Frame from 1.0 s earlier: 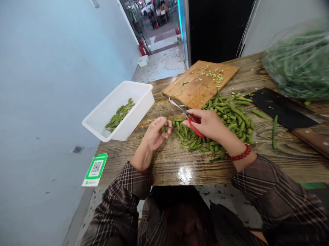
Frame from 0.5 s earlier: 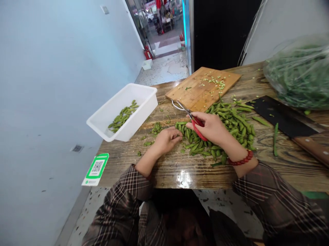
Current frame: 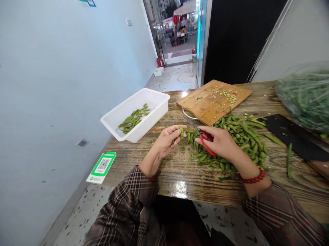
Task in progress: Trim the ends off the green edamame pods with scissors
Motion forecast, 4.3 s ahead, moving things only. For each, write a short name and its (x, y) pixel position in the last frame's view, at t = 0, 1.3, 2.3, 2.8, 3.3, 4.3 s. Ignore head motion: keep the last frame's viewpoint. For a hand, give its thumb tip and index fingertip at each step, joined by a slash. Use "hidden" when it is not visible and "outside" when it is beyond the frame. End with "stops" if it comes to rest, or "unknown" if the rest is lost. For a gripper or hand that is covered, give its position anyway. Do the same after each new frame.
red-handled scissors: (202, 135) (198, 143) (198, 140) (204, 131) (203, 133) (199, 139)
green edamame pod: (182, 133) (179, 135) (185, 136) (173, 131) hidden hidden
green edamame pod: hidden hidden hidden hidden (188, 133) (176, 134)
left hand: (184, 131)/(186, 130) (190, 137)/(185, 137) (188, 133)/(185, 136) (176, 126)/(173, 128) (186, 134)/(183, 134) (189, 134)/(185, 135)
right hand: (196, 140)/(196, 130) (194, 147)/(195, 147) (192, 144)/(193, 133) (198, 135)/(199, 129) (197, 136)/(197, 129) (193, 144)/(193, 133)

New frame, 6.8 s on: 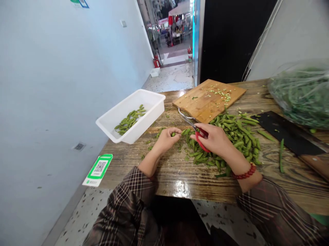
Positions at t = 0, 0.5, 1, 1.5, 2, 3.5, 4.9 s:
red-handled scissors: (198, 132) (196, 139) (195, 141) (195, 137) (195, 135) (199, 132) (194, 139)
right hand: (192, 137)/(193, 127) (189, 143)/(189, 134) (191, 145)/(190, 140) (190, 141)/(190, 136) (189, 141)/(190, 130) (193, 135)/(194, 127) (189, 143)/(189, 136)

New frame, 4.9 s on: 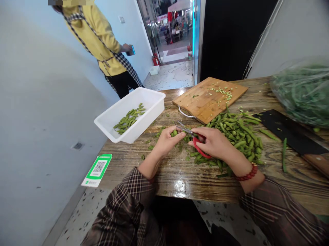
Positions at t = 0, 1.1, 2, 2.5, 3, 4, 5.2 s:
red-handled scissors: (195, 138) (197, 136) (202, 126) (200, 131) (196, 136) (196, 134) (207, 124)
green edamame pod: hidden hidden (182, 127) (177, 126) (175, 131) (173, 126) hidden
left hand: (186, 134)/(184, 135) (180, 127)/(179, 128) (188, 131)/(185, 130) (183, 127)/(181, 129) (186, 132)/(184, 131) (176, 125)/(173, 125) (190, 142)/(192, 140)
right hand: (190, 143)/(190, 135) (191, 141)/(190, 133) (197, 129)/(197, 123) (193, 135)/(194, 125) (189, 142)/(189, 132) (190, 141)/(191, 129) (200, 126)/(199, 120)

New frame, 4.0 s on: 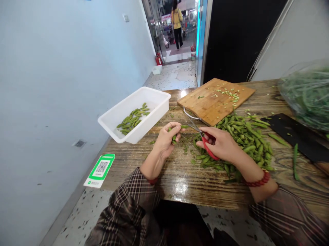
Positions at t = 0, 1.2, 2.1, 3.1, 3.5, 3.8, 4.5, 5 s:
red-handled scissors: (203, 137) (216, 126) (204, 140) (204, 139) (202, 139) (203, 140) (212, 128) (208, 133)
green edamame pod: hidden (190, 141) (179, 132) (180, 132) (180, 133) (182, 134) hidden hidden
left hand: (183, 127)/(179, 126) (196, 144)/(198, 143) (190, 131)/(188, 133) (190, 133)/(186, 132) (192, 133)/(188, 131) (194, 134)/(189, 134) (196, 137)/(195, 136) (190, 132)/(187, 132)
right hand: (197, 143)/(198, 131) (208, 129)/(207, 122) (197, 147)/(196, 139) (199, 144)/(198, 139) (196, 147)/(195, 136) (197, 146)/(196, 139) (206, 133)/(205, 124) (201, 139)/(201, 128)

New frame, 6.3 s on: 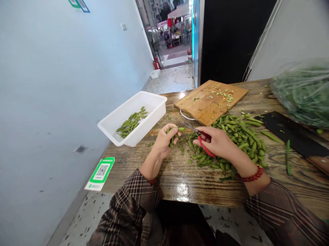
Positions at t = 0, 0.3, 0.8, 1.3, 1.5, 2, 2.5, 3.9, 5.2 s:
red-handled scissors: (200, 137) (199, 139) (198, 140) (195, 140) (201, 132) (213, 123) (208, 125) (191, 175) (193, 176)
green edamame pod: (179, 129) (183, 132) (178, 136) (177, 140) (169, 130) hidden hidden hidden hidden
green edamame pod: hidden hidden hidden hidden hidden hidden (190, 142) (175, 170) (175, 165)
left hand: (180, 128)/(176, 129) (183, 130)/(179, 131) (183, 130)/(179, 131) (182, 130)/(179, 133) (175, 124)/(171, 127) (148, 109)/(148, 105) (192, 146)/(190, 146) (182, 172)/(185, 173) (172, 167)/(171, 161)
right hand: (194, 142)/(194, 131) (192, 144)/(192, 133) (192, 145)/(192, 137) (193, 145)/(191, 138) (195, 137)/(196, 130) (206, 125)/(205, 120) (202, 128)/(201, 123) (185, 183)/(186, 165) (187, 184)/(188, 167)

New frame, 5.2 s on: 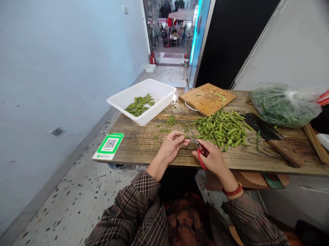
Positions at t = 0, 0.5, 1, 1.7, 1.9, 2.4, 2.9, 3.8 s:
red-handled scissors: (198, 147) (197, 146) (205, 144) (203, 143) (202, 144) (196, 142) stops
green edamame pod: hidden hidden hidden (173, 121) (174, 123) (182, 131) (181, 132) (188, 134)
left hand: (185, 137)/(182, 135) (186, 137)/(183, 136) (173, 121)/(173, 122) (174, 123)/(175, 123) (179, 124)/(179, 123) (192, 133)/(191, 133) (191, 136)/(189, 135) (196, 136)/(192, 134)
right hand: (193, 153)/(194, 141) (193, 150)/(193, 141) (200, 144)/(201, 136) (198, 145)/(200, 136) (197, 145)/(198, 137) (191, 147)/(193, 137) (192, 147)/(192, 139) (193, 147)/(194, 137)

